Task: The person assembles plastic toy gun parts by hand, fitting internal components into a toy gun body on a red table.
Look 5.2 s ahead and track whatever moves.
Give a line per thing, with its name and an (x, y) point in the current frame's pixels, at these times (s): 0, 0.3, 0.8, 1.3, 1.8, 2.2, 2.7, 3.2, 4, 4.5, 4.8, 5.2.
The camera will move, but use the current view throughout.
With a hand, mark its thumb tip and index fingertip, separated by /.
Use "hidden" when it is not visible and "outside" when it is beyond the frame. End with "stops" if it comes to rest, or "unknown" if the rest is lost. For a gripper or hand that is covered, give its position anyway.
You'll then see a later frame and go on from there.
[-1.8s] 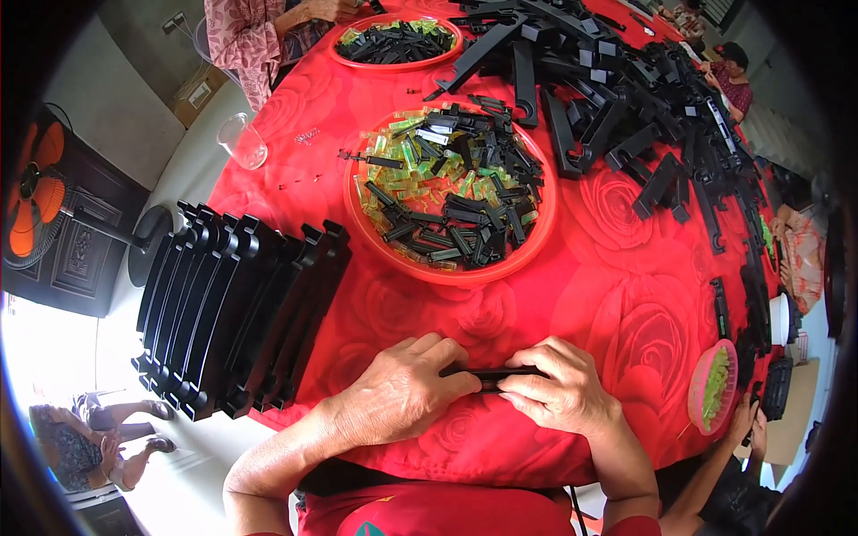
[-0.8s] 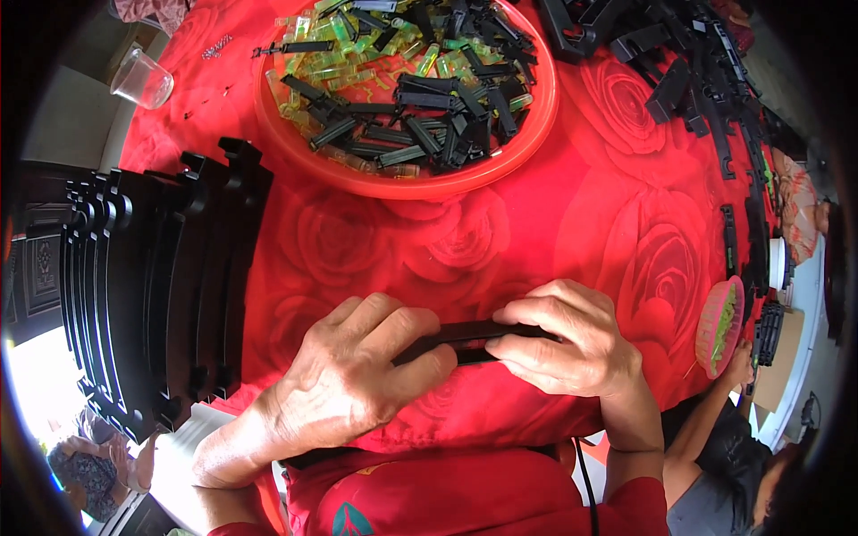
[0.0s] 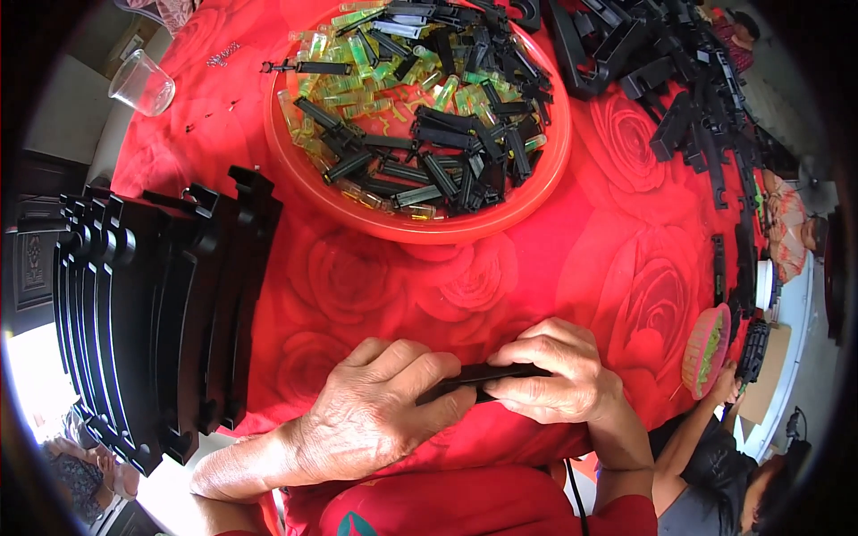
long black plastic toy gun body: (469, 378) (469, 378) (477, 376) (477, 376) (465, 380) (466, 411) (449, 457) (459, 457) (450, 463) (422, 436) (414, 419) (435, 430)
small flat black plastic strip: hidden hidden (502, 143) (527, 244) (527, 385) (686, 365) (518, 383) (518, 383) (518, 383) (524, 412) (528, 431) (532, 458)
left hand: (428, 416)/(468, 397) (439, 412)/(462, 389) (433, 412)/(466, 385) (439, 404)/(461, 383) (422, 401)/(450, 354) (402, 429)/(449, 380) (403, 467)/(439, 436) (404, 466)/(442, 443) (437, 485)/(430, 448) (404, 451)/(391, 428) (401, 441)/(386, 414) (393, 447)/(424, 418)
right hand: (497, 389)/(494, 385) (506, 408)/(507, 389) (499, 145)/(502, 123) (550, 244)/(551, 238) (541, 380)/(537, 374) (682, 367)/(691, 353) (560, 383)/(559, 358) (514, 466)/(518, 431) (481, 470)/(494, 452) (544, 419)/(551, 383) (538, 374)/(543, 367) (551, 457)/(551, 457)

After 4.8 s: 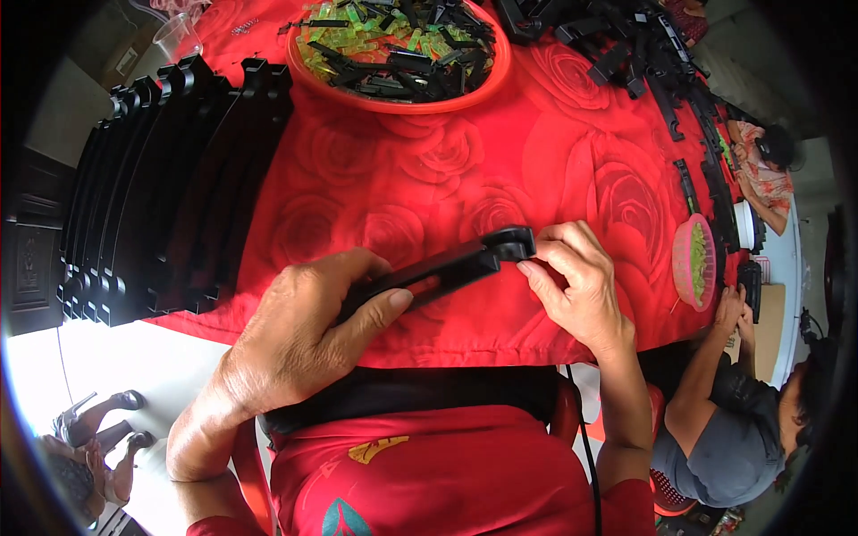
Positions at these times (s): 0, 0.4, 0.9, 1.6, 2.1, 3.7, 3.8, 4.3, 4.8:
long black plastic toy gun body: (409, 283) (431, 291) (447, 309) (458, 310) (464, 312) (496, 303) (497, 305) (504, 316) (512, 324)
small flat black plastic strip: (526, 287) (537, 305) (466, 322) (483, 318) (491, 327) (530, 313) (530, 314) (538, 314) (546, 314)
left hand: (397, 304)/(380, 288) (388, 315)/(418, 282) (429, 340)/(449, 288) (441, 335)/(465, 292) (448, 342)/(473, 294) (484, 325)/(510, 293) (482, 325)/(507, 294) (489, 334)/(517, 298) (491, 341)/(523, 307)
right hand: (526, 263)/(529, 250) (556, 305)/(555, 292) (495, 333)/(490, 322) (512, 320)/(509, 300) (523, 324)/(523, 308) (559, 314)/(565, 304) (559, 314)/(562, 306) (557, 326)/(559, 292) (555, 334)/(544, 297)

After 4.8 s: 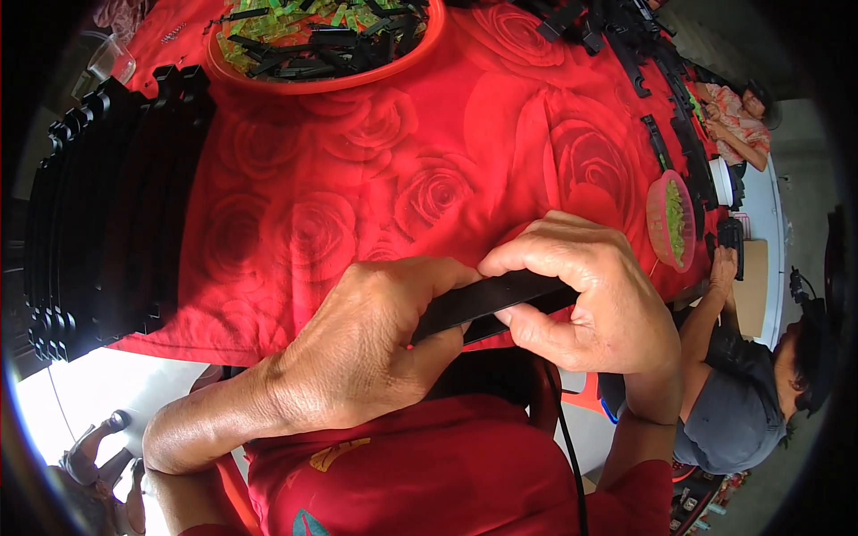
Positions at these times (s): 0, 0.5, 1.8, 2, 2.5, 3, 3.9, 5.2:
long black plastic toy gun body: (463, 308) (460, 291) (474, 288) (472, 287) (473, 289) (477, 292) (476, 304) (472, 302)
small flat black plastic strip: (499, 295) (508, 294) (520, 295) (515, 296) (511, 295) (513, 301) hidden hidden
left hand: (441, 329)/(474, 288) (445, 314)/(470, 282) (450, 319)/(487, 277) (454, 315)/(486, 278) (468, 306)/(482, 278) (469, 311)/(487, 287) (454, 326)/(486, 287) (459, 326)/(483, 291)
right hand: (515, 316)/(496, 275) (521, 304)/(549, 278) (548, 294)/(569, 265) (541, 296)/(559, 263) (542, 289)/(558, 264) (543, 295)/(562, 279) (520, 307)/(509, 278) (506, 313)/(495, 270)

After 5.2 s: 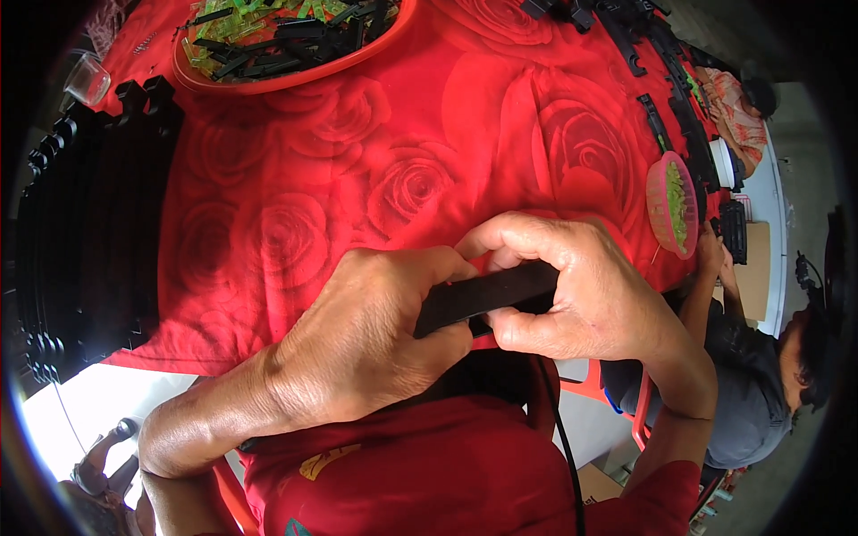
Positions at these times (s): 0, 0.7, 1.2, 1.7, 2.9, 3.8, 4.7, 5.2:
long black plastic toy gun body: (453, 303) (436, 293) (382, 293) (390, 281) (407, 278) (416, 272) (412, 287) (413, 289)
small flat black plastic strip: hidden hidden hidden hidden (448, 274) (452, 276) (438, 283) (447, 297)
left hand: (440, 329)/(466, 290) (421, 314)/(449, 284) (367, 318)/(393, 287) (368, 307)/(383, 257) (369, 328)/(423, 280) (375, 335)/(424, 282) (376, 339)/(407, 308) (386, 341)/(416, 303)
right hand: (491, 313)/(477, 267) (479, 298)/(461, 254) (440, 285)/(421, 247) (443, 279)/(428, 256) (464, 294)/(449, 274) (458, 296)/(445, 280) (476, 296)/(462, 277) (467, 311)/(453, 295)

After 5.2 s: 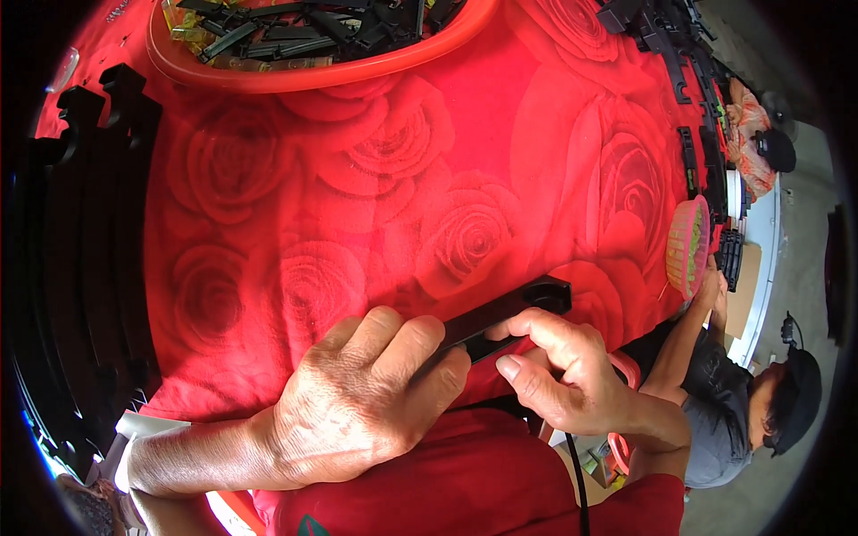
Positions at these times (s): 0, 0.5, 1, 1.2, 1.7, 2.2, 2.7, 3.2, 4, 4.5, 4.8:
long black plastic toy gun body: (449, 335) (450, 333) (454, 334) (454, 333) (455, 332) (411, 334) (417, 384) (427, 406) (424, 385) (409, 357) (393, 355)
small flat black plastic strip: (483, 344) (488, 339) hidden hidden hidden (440, 358) (426, 388) (441, 394) (512, 357) (467, 273) (467, 273)
left hand: (417, 385)/(454, 355) (413, 385)/(458, 356) (415, 385)/(458, 359) (416, 384)/(459, 358) (415, 382)/(457, 356) (367, 322)/(258, 170) (464, 239)/(468, 222) (488, 293)/(490, 288) (466, 276)/(470, 260) (364, 238)/(392, 209) (345, 342)/(328, 282)
right hand: (503, 363)/(488, 343) (517, 341)/(514, 310) (500, 335)/(491, 309) (501, 335)/(493, 312) (502, 335)/(498, 316) (466, 371)/(477, 363) (434, 385)/(413, 357) (445, 402)/(432, 387) (501, 352)/(504, 324) (438, 405)/(435, 350) (460, 364)/(457, 346)

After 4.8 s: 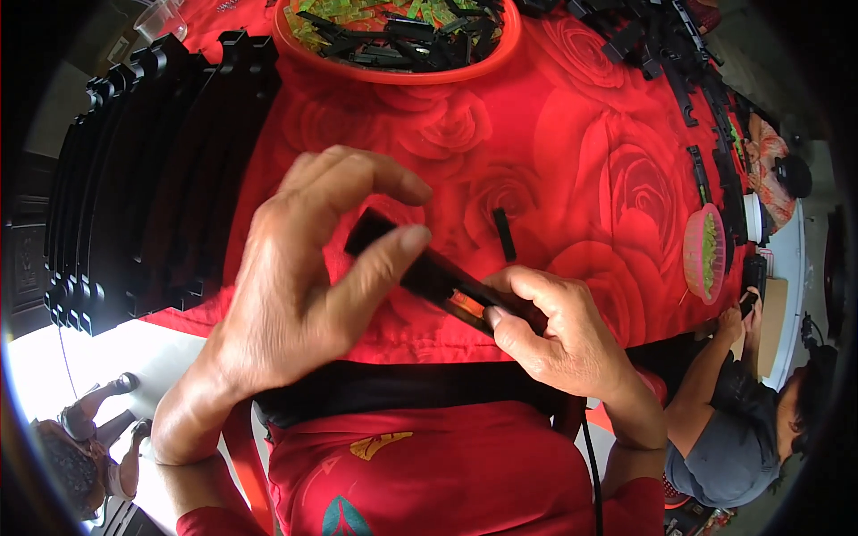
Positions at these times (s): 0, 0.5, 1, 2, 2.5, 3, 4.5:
long black plastic toy gun body: (440, 285) (443, 314) (435, 314) (427, 306) (412, 283) (416, 297) (445, 276)
left hand: (408, 243)/(404, 197) (419, 329)/(413, 305) (417, 330)/(406, 310) (408, 319)/(401, 292) (408, 296)/(398, 288) (416, 316)/(407, 302) (456, 296)/(436, 286)
right hand: (494, 318)/(492, 304) (492, 330)/(499, 305) (486, 328)/(506, 307) (514, 337)/(527, 264) unknown

